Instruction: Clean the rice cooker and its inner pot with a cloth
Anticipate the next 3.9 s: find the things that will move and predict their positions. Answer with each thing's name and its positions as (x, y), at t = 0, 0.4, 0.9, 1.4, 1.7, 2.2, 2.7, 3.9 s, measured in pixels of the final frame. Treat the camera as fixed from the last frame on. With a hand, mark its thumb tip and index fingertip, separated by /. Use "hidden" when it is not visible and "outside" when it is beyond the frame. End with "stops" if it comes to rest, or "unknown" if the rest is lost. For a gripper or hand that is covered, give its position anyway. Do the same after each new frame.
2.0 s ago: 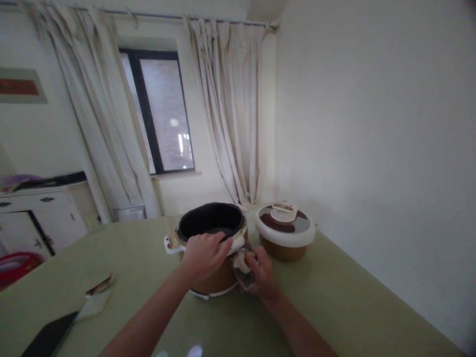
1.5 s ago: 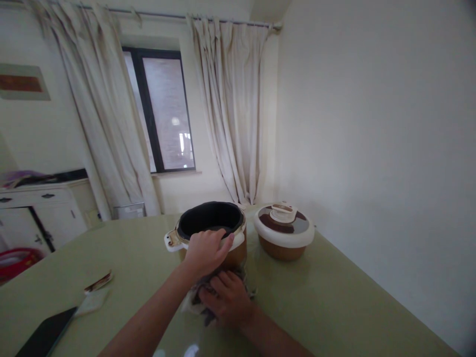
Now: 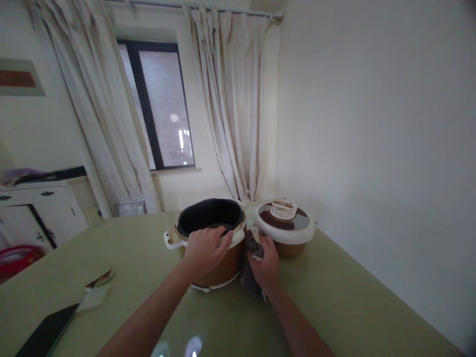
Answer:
gray cleaning cloth: (251, 263) (216, 289) (237, 269) (228, 284) (245, 261) (218, 274) (209, 267) (172, 208)
left hand: (231, 232)/(222, 242) (231, 231)/(222, 242) (231, 232)/(222, 242) (237, 221)/(230, 228) (216, 237)/(207, 231) (226, 230)/(212, 232) (188, 225)/(194, 220) (182, 218)/(152, 196)
right hand: (250, 253)/(251, 239) (202, 301)/(208, 281) (233, 270)/(235, 254) (196, 296)/(196, 287) (241, 255)/(245, 242) (211, 278)/(210, 262) (216, 275)/(213, 256) (178, 187)/(184, 185)

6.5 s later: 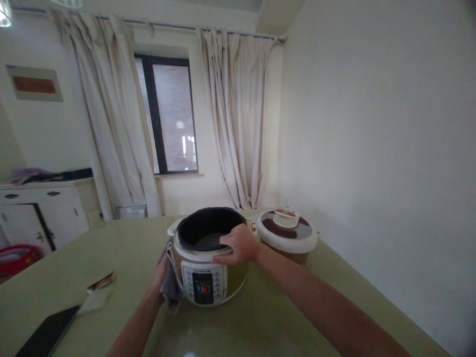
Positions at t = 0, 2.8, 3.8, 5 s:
gold rice cooker body: (211, 257) (222, 253) stops
gray cleaning cloth: (172, 280) hidden (210, 257) (209, 257)
right hand: (210, 262)/(227, 250) (214, 254)/(229, 249) (221, 248)/(226, 245) (220, 241)/(227, 246)

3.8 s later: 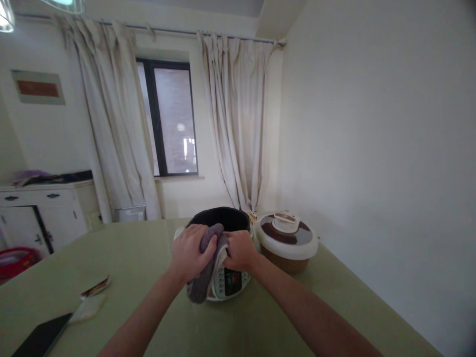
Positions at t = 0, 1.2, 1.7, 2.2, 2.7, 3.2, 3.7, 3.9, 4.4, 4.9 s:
gold rice cooker body: (219, 255) (220, 257) (224, 248) (228, 245) (226, 243) (226, 248) (223, 252) stops
gray cleaning cloth: (207, 264) (205, 263) (201, 245) (215, 240) (207, 256) (196, 271) (196, 253) (192, 254) (203, 278) (205, 283)
left hand: (216, 236)/(213, 236) (213, 238)/(209, 237) (207, 220)/(203, 227) (227, 244)/(225, 235) (209, 255)/(200, 247) (188, 254)/(185, 247) (202, 237)/(196, 232) (194, 232)/(192, 228) (206, 266)/(194, 259) unknown
right hand: (218, 254)/(224, 251) (218, 247)/(224, 251) (211, 239)/(215, 238) (231, 241)/(241, 233) (212, 240)/(232, 238) (222, 245)/(241, 242) (211, 229)/(221, 236) (212, 236)/(215, 237) (225, 225)/(236, 237) (214, 226)/(225, 238)

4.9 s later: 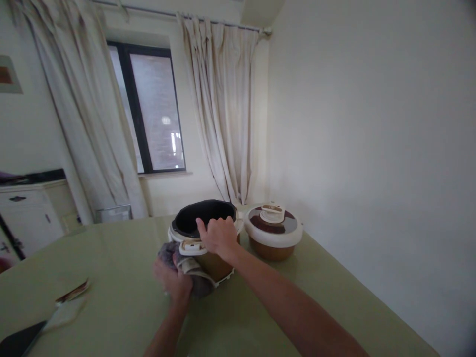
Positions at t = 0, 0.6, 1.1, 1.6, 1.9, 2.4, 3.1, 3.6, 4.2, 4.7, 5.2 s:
gold rice cooker body: (207, 246) (207, 246) (205, 246) (203, 247) (194, 249) (193, 248) (193, 248) (193, 249) (194, 248) (199, 245) (194, 252)
gray cleaning cloth: (190, 277) (192, 282) (206, 279) (186, 282) (191, 287) (187, 286) (176, 287) (224, 273) (207, 283) (168, 261) (174, 251)
right hand: (198, 220)/(210, 232) (214, 223)/(224, 230) (207, 226)/(217, 236) (213, 228)/(222, 234) (186, 237)/(198, 241) (195, 239)/(207, 240) (200, 233)/(208, 240) stops

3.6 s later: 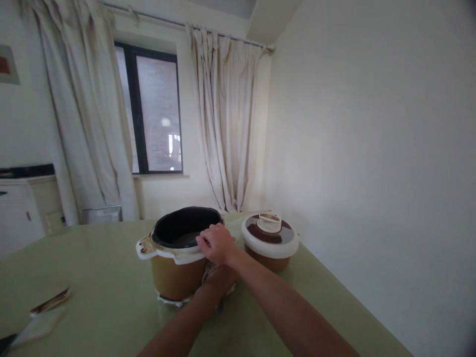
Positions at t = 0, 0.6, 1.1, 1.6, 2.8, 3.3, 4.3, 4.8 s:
gray cleaning cloth: (218, 282) (202, 292) (164, 269) (167, 257) (182, 252) (182, 251) (228, 328) (221, 332)
left hand: (237, 270)/(240, 261) (221, 284)/(224, 278) (164, 250)/(160, 240) (188, 222)/(175, 235) (184, 225)/(182, 221) (186, 222)/(178, 226) (239, 333)/(231, 320) (228, 337)/(225, 308)

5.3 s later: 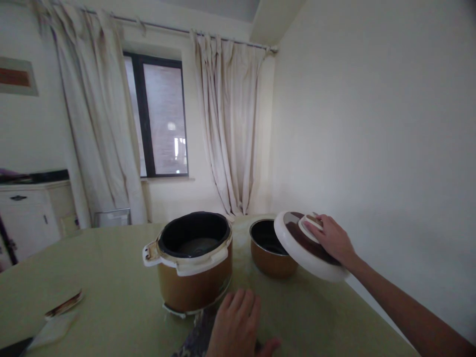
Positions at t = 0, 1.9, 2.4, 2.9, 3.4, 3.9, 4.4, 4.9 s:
gold rice cooker body: (195, 264) (195, 264) (195, 271) (195, 269) (202, 275) stops
gray cleaning cloth: (205, 339) (220, 340) stops
white and brown cooker lid: (311, 245) hidden (321, 314) (253, 244) (197, 232) (197, 232) (193, 232) (193, 228)
inner pot: (272, 249) (197, 232) (194, 233) (194, 233) hidden hidden hidden hidden
left hand: (272, 342)/(258, 301) (200, 242)/(194, 254) (154, 232)/(160, 231) (161, 256)/(163, 246) (175, 263)/(163, 251) stops

